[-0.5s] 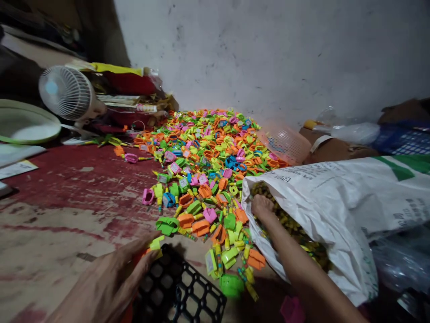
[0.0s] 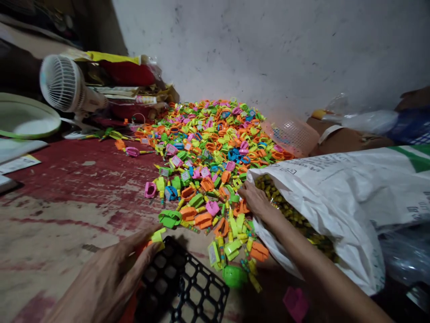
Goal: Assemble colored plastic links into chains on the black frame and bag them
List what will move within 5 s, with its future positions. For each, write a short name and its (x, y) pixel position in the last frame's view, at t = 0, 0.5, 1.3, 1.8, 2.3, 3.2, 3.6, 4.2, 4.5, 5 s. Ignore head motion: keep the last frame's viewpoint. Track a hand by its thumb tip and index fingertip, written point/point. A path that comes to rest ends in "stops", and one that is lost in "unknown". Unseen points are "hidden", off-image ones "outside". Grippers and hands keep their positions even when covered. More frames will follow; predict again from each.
black plastic grid frame: hidden (172, 321) outside (163, 317) (179, 306) (179, 315) outside outside (182, 302) outside
orange plastic link: hidden (254, 194) (157, 284) (128, 288) (139, 279) (141, 281) (140, 285) (138, 287) (136, 289) (134, 292)
orange plastic link: (204, 220) (204, 220) (204, 220) (204, 220) (200, 221) (185, 245) (177, 257) (161, 260) (158, 259) (154, 269)
right hand: (245, 194)/(237, 198) (262, 197)/(260, 194) (150, 292)/(131, 298) unknown

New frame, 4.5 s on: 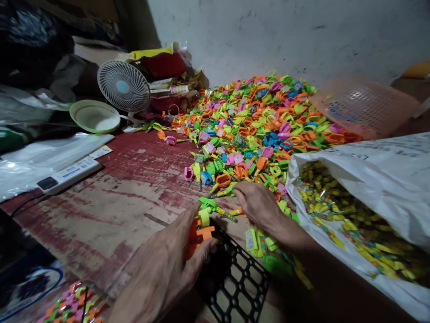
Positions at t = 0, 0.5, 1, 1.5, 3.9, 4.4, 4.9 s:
black plastic grid frame: (230, 275) (226, 292) (226, 292) (226, 292) (215, 280) (224, 285) (225, 290)
orange plastic link: (206, 233) (205, 241) (205, 241) (205, 241) (203, 240) (203, 243) hidden
green plastic link: hidden (234, 179) (233, 223) (244, 259) (236, 266) (236, 263) (223, 216)
left hand: (206, 236)/(206, 208) (201, 240)/(186, 193) (201, 245)/(186, 200) (184, 288)/(165, 259) (189, 264)/(192, 240) (203, 251)/(192, 201) (209, 228)/(207, 208)
right hand: (233, 195)/(230, 201) (237, 195)/(233, 189) (228, 232)/(228, 239) (226, 256)/(222, 257) (194, 259)/(182, 256) (255, 284)/(251, 285) (220, 225)/(214, 230)

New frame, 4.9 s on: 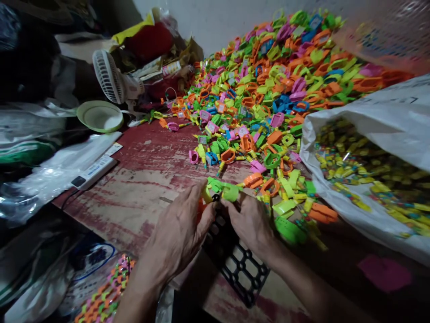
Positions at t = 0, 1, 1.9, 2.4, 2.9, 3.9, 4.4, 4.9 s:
green plastic link: (227, 191) (212, 184) (213, 183) (210, 181) (212, 185) (210, 183) (216, 186) (218, 183)
orange plastic link: (228, 156) (228, 156) (228, 156) (235, 172) (242, 192) (220, 201) (222, 207) (217, 207)
left hand: (211, 202)/(210, 185) (209, 198)/(205, 173) unknown
right hand: (226, 200)/(222, 205) (219, 201)/(211, 199) (223, 201)/(216, 198) unknown

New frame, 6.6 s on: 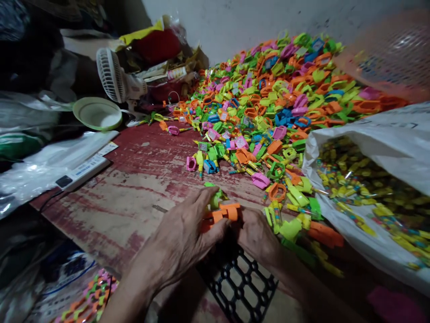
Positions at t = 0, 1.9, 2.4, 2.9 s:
black plastic grid frame: (236, 275) (231, 266) (228, 266) hidden
green plastic link: (218, 195) (211, 191) (207, 191) hidden
orange plastic link: (230, 212) (217, 201) (219, 198) hidden
orange plastic link: (276, 192) (276, 192) (274, 188) (258, 235)
right hand: (232, 218)/(223, 218) (304, 204)/(298, 213) (271, 198)/(280, 208) (246, 250)/(248, 257)

